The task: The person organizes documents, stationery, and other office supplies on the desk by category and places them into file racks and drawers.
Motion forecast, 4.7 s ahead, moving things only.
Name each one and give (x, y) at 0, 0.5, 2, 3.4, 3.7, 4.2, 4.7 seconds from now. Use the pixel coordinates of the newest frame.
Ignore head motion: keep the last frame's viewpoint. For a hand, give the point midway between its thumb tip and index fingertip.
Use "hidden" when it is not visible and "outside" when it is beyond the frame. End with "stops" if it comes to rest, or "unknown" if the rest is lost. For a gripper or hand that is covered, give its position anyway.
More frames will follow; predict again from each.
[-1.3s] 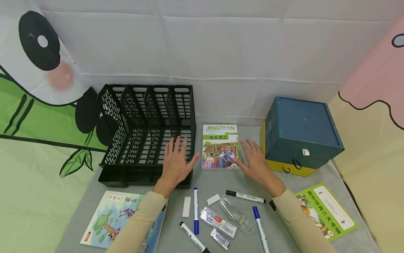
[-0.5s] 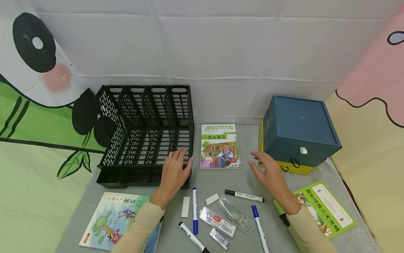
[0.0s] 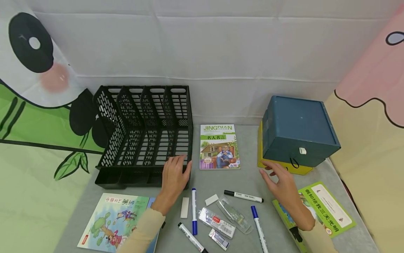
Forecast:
right hand: (255, 168) (268, 176) (308, 203) (327, 231) stops

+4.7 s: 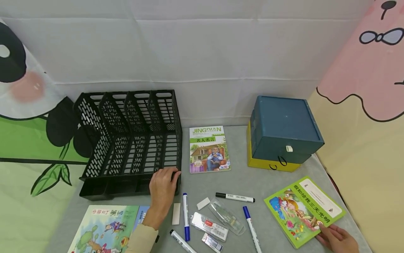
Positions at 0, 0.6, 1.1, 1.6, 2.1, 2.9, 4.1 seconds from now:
lime green storybook: (305, 211) (307, 208) (314, 204) (302, 191) (281, 178) (244, 168) (221, 162)
left hand: (174, 171) (174, 171) (174, 170) (178, 168) (189, 167) (204, 168) (198, 170)
right hand: (315, 225) (320, 217) (330, 215) (317, 203) (294, 187) (260, 172) (234, 157)

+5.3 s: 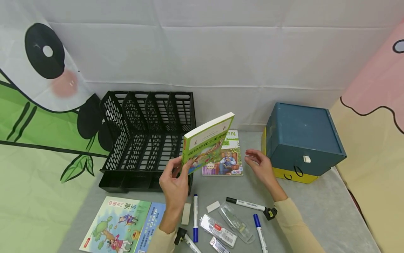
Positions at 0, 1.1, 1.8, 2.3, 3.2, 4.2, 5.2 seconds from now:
lime green storybook: (206, 146) (168, 136) (170, 132) (175, 130) stops
left hand: (184, 160) (156, 153) (161, 146) (167, 143) (168, 144) (170, 141) (171, 139)

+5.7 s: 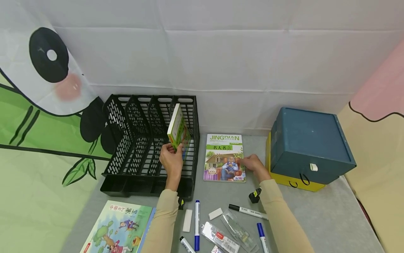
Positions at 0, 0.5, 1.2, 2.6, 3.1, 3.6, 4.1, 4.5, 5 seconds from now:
white and green JINGDIAN book: (225, 157) (224, 158) (224, 157) (229, 157) (223, 166) (221, 167) (220, 168) (205, 161) (186, 150)
left hand: (172, 143) (172, 145) (171, 148) (194, 164) (197, 171) (194, 177) (191, 181) (180, 178) (165, 173)
right hand: (235, 162) (235, 160) (235, 158) (246, 165) (246, 171) (241, 169) (237, 167) (234, 163) (227, 162)

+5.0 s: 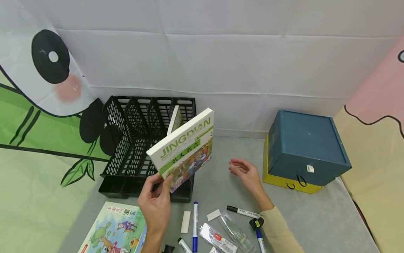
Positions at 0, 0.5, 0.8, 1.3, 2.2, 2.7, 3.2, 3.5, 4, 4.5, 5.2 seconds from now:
white and green JINGDIAN book: (185, 151) (161, 143) (158, 143) (167, 139) (176, 135) (177, 133) (178, 132) stops
left hand: (164, 174) (151, 169) (150, 164) (157, 158) (166, 147) (169, 149) (171, 151) (173, 152) (175, 154) (173, 153) (173, 151)
right hand: (225, 163) (217, 165) (213, 167) (208, 167) (191, 168) (185, 168) stops

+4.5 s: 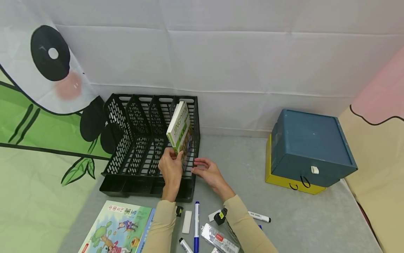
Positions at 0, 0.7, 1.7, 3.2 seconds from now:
left hand: (174, 152) (174, 150) (174, 152) (150, 175)

